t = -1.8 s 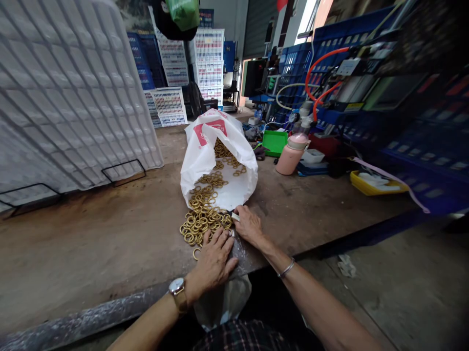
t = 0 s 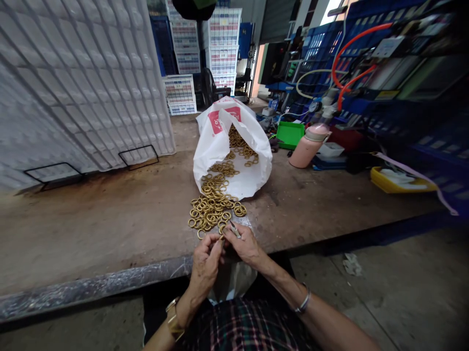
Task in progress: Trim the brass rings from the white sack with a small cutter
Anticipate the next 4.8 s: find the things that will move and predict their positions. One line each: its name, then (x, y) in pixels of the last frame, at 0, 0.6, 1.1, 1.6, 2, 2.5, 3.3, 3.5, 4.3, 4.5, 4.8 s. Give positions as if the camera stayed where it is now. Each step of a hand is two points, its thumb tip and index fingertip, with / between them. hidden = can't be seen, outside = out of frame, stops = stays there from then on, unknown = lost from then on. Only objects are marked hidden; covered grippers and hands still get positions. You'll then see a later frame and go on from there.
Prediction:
small cutter with white handle: (235, 230) (230, 234) (229, 233) (231, 233) (224, 246) (222, 248) (234, 226) (229, 226) (234, 220) stops
brass ring: (221, 237) (217, 243) (217, 242) (218, 242) (216, 240) (214, 240) (211, 254) hidden hidden hidden hidden
left hand: (222, 239)/(225, 242) (217, 243)/(219, 250) (216, 242)/(218, 250) (215, 245)/(217, 253) (214, 244)/(217, 251) (213, 244)/(215, 250) (211, 253)/(214, 259) (210, 249)/(210, 248) (213, 233)/(212, 224) (215, 237)/(220, 230) (213, 237)/(216, 234)
right hand: (223, 230)/(227, 238) (219, 234)/(225, 245) (219, 232)/(221, 243) (220, 232)/(222, 243) (225, 250)/(221, 252) (227, 252)/(220, 249) (233, 229)/(230, 223) (232, 228)/(229, 225) (223, 224)/(224, 226) (218, 228)/(219, 229) (223, 220)/(224, 227)

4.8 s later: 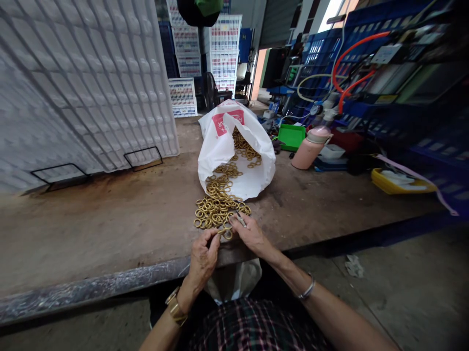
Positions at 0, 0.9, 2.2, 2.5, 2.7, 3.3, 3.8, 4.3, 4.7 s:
small cutter with white handle: (240, 219) (236, 226) (231, 226) (231, 229) (231, 231) (229, 233) (230, 230) (231, 230) (233, 234)
brass ring: (226, 233) (223, 236) (220, 235) (218, 238) (217, 238) (217, 238) (218, 243) stops
left hand: (221, 236)/(223, 234) (223, 236)/(223, 242) (217, 235)/(219, 242) (216, 237)/(218, 244) (215, 237)/(212, 241) (216, 237)/(216, 240) (219, 243)/(220, 245) stops
right hand: (229, 220)/(231, 226) (228, 226)/(227, 233) (222, 227)/(224, 238) unknown

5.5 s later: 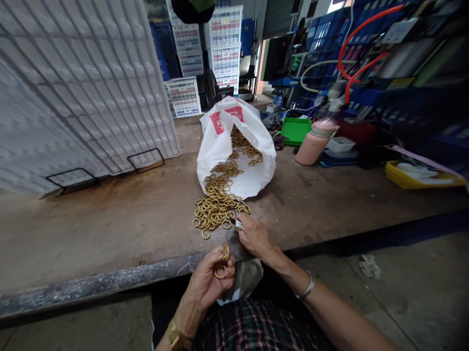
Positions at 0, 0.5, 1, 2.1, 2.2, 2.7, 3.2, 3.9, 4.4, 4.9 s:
small cutter with white handle: (238, 223) (228, 224) (232, 228) (237, 223) (242, 222) (244, 233) (246, 233) (241, 240) (233, 247) (233, 227)
brass ring: (226, 253) (217, 260) (219, 256) hidden hidden hidden hidden hidden hidden hidden
brass ring: hidden hidden hidden (229, 226) (231, 232) (234, 243) (237, 243) (231, 244) (228, 240) (233, 248)
left hand: (226, 253)/(225, 256) (217, 259)/(216, 256) (215, 243)/(218, 247) (229, 233)/(223, 224) (235, 238)/(232, 229) (241, 245)/(239, 249) (238, 243)/(238, 251) (232, 244)/(231, 250) (228, 243)/(228, 249) (231, 251)/(233, 261)
right hand: (240, 226)/(236, 224) (231, 226)/(229, 221) (241, 230)/(231, 224) (235, 226)/(229, 223) (235, 227)/(232, 228) (235, 236)/(239, 243) (237, 234)/(241, 242) (239, 242)/(234, 243) (237, 249)/(231, 248) (239, 231)/(232, 226)

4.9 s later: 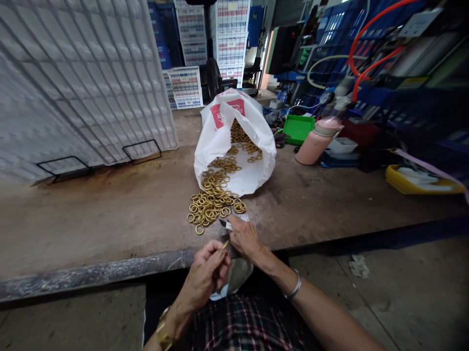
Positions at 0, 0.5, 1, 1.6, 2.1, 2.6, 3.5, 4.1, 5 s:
small cutter with white handle: (227, 224) (225, 213) (228, 230) (222, 230) (223, 228) (223, 233) (219, 240) (225, 220) (220, 230)
brass ring: (225, 246) (206, 264) hidden hidden hidden hidden hidden hidden hidden
brass ring: hidden (222, 218) (219, 231) (213, 235) (213, 236) (212, 234) (211, 237) (212, 239) hidden
brass ring: hidden hidden hidden (221, 219) (221, 219) (221, 219) (221, 219) (221, 219) (208, 235)
left hand: (223, 249)/(225, 259) (209, 244)/(214, 247) (211, 230)/(212, 231) (212, 235)/(213, 239) (212, 237)/(212, 243) (213, 237)/(214, 242) (211, 237)/(210, 243) (210, 242)/(210, 250) (200, 233)/(202, 235)
right hand: (233, 228)/(227, 222) (230, 216)/(227, 211) (226, 231)/(221, 226) (213, 231)/(216, 237) (213, 228)/(214, 236) (211, 232)/(213, 238) (223, 241)/(218, 241) (231, 225)/(226, 221) (213, 229)/(212, 230)

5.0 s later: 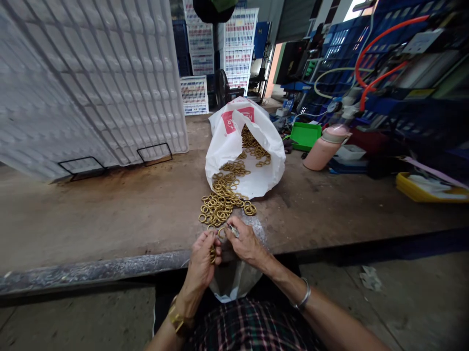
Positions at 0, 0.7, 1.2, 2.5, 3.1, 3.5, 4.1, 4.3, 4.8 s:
small cutter with white handle: (234, 230) (232, 231) (233, 231) (209, 234) (232, 228) (231, 230) (233, 229) (234, 228) (227, 238)
brass ring: (222, 234) (222, 237) (223, 239) (202, 257) hidden hidden hidden hidden hidden
brass ring: (211, 228) (211, 228) (211, 228) hidden (218, 233) (220, 234) stops
left hand: (216, 231)/(215, 235) (223, 237)/(224, 240) (222, 239)/(222, 243) (200, 249)/(202, 251) (211, 234)/(209, 231) (221, 233)/(219, 238) stops
right hand: (226, 228)/(226, 230) (223, 229)/(223, 233) (225, 228)/(224, 235) (219, 236)/(213, 230) (221, 230)/(224, 236) (222, 229)/(225, 237) (224, 229)/(227, 237) (226, 227)/(225, 236) (233, 244)/(225, 239)

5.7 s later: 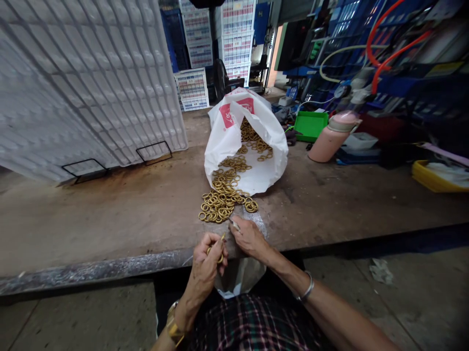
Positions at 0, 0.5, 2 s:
right hand: (232, 227)/(229, 228) (221, 231)/(227, 242) (235, 236)/(229, 233)

